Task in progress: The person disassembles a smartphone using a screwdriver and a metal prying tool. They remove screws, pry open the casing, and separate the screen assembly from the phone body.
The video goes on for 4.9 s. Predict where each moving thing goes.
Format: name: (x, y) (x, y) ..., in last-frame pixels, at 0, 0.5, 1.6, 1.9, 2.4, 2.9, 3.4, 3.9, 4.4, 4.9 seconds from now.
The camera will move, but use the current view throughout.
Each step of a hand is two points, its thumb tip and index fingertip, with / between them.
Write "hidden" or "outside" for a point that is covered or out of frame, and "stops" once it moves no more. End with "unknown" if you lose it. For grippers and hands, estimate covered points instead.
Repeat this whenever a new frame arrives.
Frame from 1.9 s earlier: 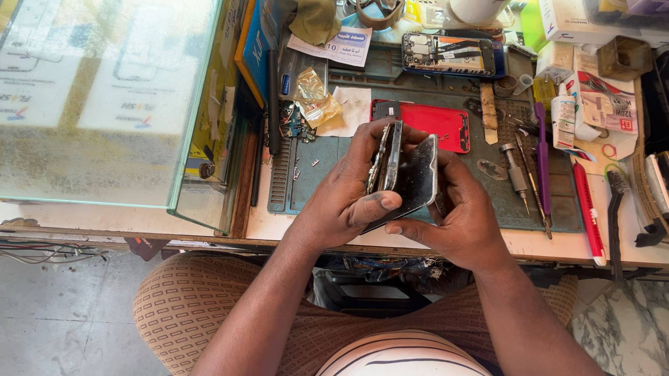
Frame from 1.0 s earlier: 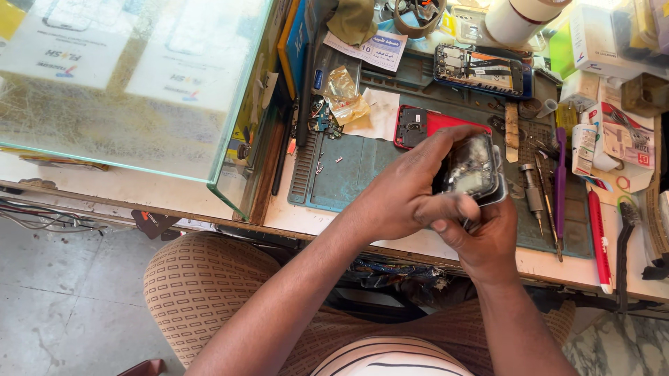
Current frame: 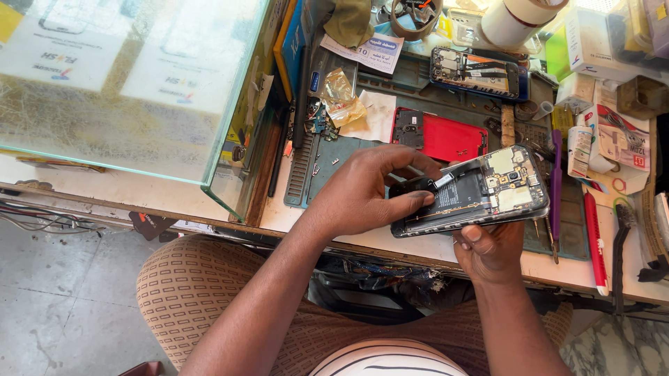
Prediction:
opened black smartphone with loose screen: (470, 192) (466, 195) (451, 190) (437, 185) (439, 185) (442, 176) (438, 187) (434, 192) (442, 205) (447, 244)
red rubber band: (619, 185) (619, 185) (619, 185) (619, 185) (619, 185) (619, 185) (619, 185) (582, 190) (536, 196) (477, 204)
metal tweezers: hidden hidden hidden (486, 203) (480, 205) (495, 209) (510, 212) stops
left hand: (433, 203)/(437, 173) (437, 246)/(453, 155) (450, 218)/(459, 141) (431, 210)/(437, 135) (435, 206)/(443, 139) (439, 209)/(450, 140) (433, 220)/(451, 154) (430, 230)/(455, 165) (436, 243)/(450, 180) (431, 280)/(465, 221)
right hand: (470, 229)/(482, 190) (458, 234)/(473, 184) (432, 235)/(457, 185) (424, 233)/(459, 170) (420, 232)/(454, 170) (466, 202)/(467, 181) (625, 189)/(630, 193) (626, 179)/(634, 192) (638, 189)/(644, 191) (492, 201)/(489, 202)

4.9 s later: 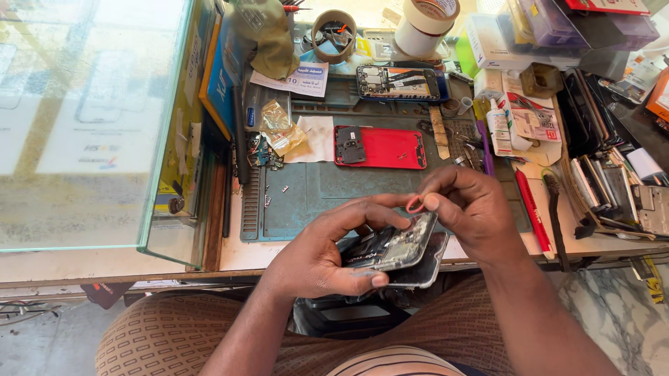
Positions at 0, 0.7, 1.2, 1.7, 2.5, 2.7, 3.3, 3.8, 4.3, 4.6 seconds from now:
opened black smartphone with loose screen: (392, 249) (385, 225) (376, 208) (351, 196) (344, 203) (343, 207) (367, 194) (359, 203) stops
red rubber band: (415, 205) (414, 222) (387, 199) (357, 187) (345, 163) (331, 167) (333, 184) (328, 202) (328, 196) hidden
metal tweezers: (446, 206) (446, 206) (446, 206) (430, 199) (513, 194) (532, 193) stops
left hand: (383, 286)/(404, 224) (394, 261)/(395, 206) (388, 241)/(369, 171) (354, 222)/(340, 153) (359, 192)/(323, 132) (358, 189)/(318, 143) (324, 213)/(307, 184) (308, 215)/(304, 211) (327, 215)/(320, 167) (340, 232)/(333, 170)
right hand: (429, 199)/(427, 199) (434, 256)/(434, 254) (430, 224)/(434, 217) (448, 212)/(448, 200) (473, 214)/(483, 190) (354, 322)/(363, 235) (416, 200)/(406, 172) (402, 197)/(396, 174) (485, 190)/(483, 177) (483, 202)/(488, 184)

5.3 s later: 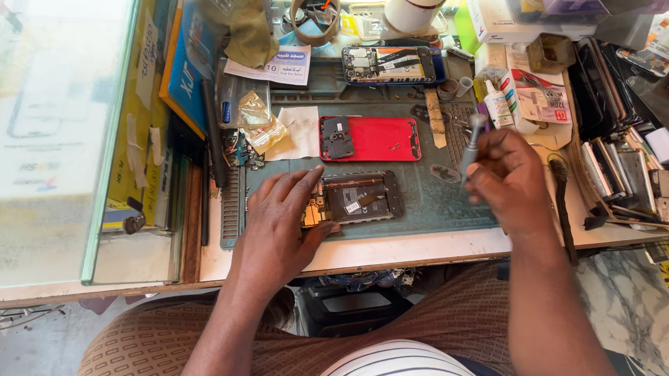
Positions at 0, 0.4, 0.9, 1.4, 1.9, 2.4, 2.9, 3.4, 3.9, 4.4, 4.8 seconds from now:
gray precision screwdriver: (470, 149) (433, 134) (434, 152) (433, 156) (428, 156) (427, 152) (425, 156) (427, 155) (426, 155) (427, 153) (440, 148)
right hand: (466, 166)/(472, 140) (427, 158)/(424, 115) (409, 175)/(445, 123) (407, 176)/(431, 131) (403, 176)/(428, 132) (409, 169)/(414, 134) (426, 170)/(419, 129) (423, 169)/(418, 133) (419, 171)/(416, 134) (405, 172)/(427, 118) (424, 162)/(463, 111)

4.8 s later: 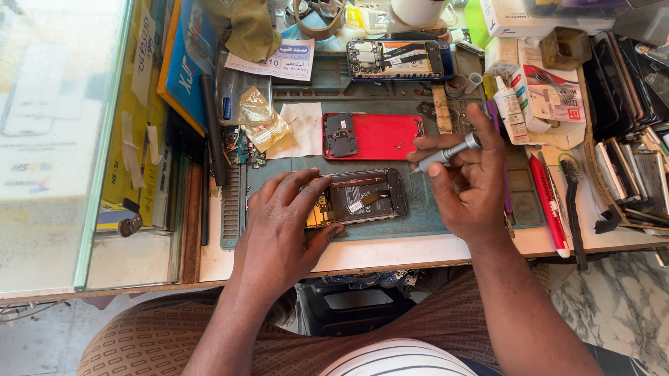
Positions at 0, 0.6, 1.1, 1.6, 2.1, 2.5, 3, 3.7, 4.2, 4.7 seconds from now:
gray precision screwdriver: (447, 154) (439, 108) (433, 131) (415, 142) (409, 150) (412, 146) (412, 146) (411, 145) (415, 140) (451, 118)
right hand: (430, 166)/(472, 113) (421, 106)/(437, 99) (415, 145)/(444, 95) (394, 155)/(409, 116) (391, 163)/(395, 127) (424, 149)/(403, 114) (422, 150)/(403, 115) (421, 154)/(403, 115) (398, 153)/(416, 94) (427, 121)/(445, 112)

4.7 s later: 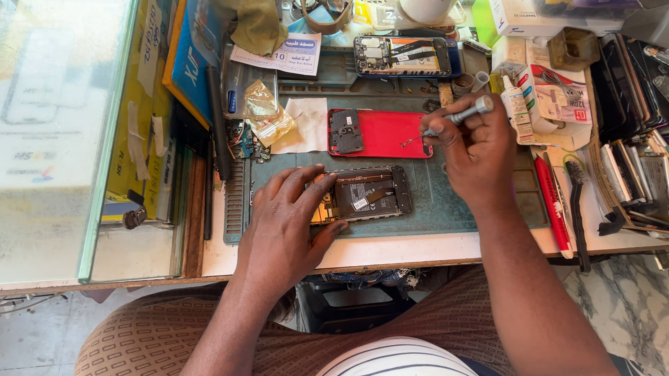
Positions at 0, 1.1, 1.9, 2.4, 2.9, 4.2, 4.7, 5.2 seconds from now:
gray precision screwdriver: (458, 116) (424, 136) (425, 142) (425, 145) (424, 145) (446, 127) (464, 113) (450, 133)
right hand: (434, 119)/(452, 110) (406, 146)/(417, 102) (419, 150)/(417, 111) (436, 148)/(416, 114) (418, 150)/(416, 111) (425, 138)/(462, 76) (448, 113)/(455, 110) (420, 146)/(426, 134)

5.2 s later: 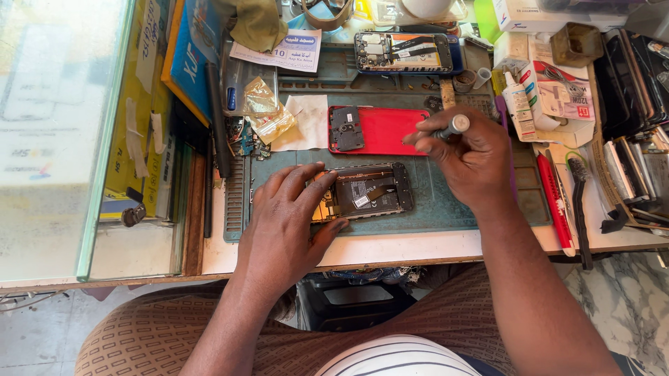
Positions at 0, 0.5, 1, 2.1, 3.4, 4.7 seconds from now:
gray precision screwdriver: (450, 129) (423, 142) (423, 145) (421, 154) (425, 146) (430, 152)
right hand: (420, 142)/(425, 130) (404, 163)/(410, 149) (403, 166)/(409, 154) (424, 162)/(409, 130) (408, 164)/(427, 92) (408, 177)/(416, 159)

